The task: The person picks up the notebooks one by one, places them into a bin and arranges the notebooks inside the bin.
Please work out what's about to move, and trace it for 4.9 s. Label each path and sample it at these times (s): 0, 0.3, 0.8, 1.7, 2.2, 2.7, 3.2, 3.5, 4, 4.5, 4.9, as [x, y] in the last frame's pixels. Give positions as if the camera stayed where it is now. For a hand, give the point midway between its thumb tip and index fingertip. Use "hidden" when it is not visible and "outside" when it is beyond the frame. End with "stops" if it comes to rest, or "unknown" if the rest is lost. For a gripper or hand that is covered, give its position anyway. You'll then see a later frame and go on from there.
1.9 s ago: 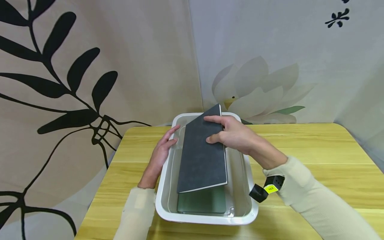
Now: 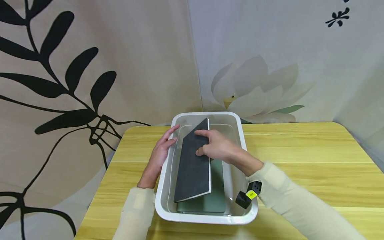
dark gray notebook: [194, 165] [192, 168] [191, 170] [192, 172] [190, 173] [192, 175] [192, 175] [191, 175] [192, 176] stops
right hand: [191, 142] [190, 145] [190, 148] [190, 150] [188, 152] [189, 154] [188, 155] [188, 156] [189, 155] [192, 156] [193, 157]

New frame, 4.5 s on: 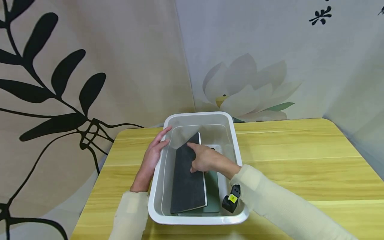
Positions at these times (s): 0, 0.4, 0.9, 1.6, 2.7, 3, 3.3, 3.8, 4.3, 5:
dark gray notebook: [188, 176] [189, 177] [190, 177] [192, 178] [193, 178] [193, 178] [194, 179] stops
right hand: [185, 156] [186, 157] [187, 156] [189, 157] [191, 157] [192, 157] stops

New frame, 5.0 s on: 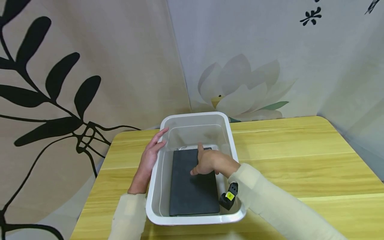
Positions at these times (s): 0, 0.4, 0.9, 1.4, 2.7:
right hand: [192, 157] [191, 157] [188, 155] [184, 150] [196, 137]

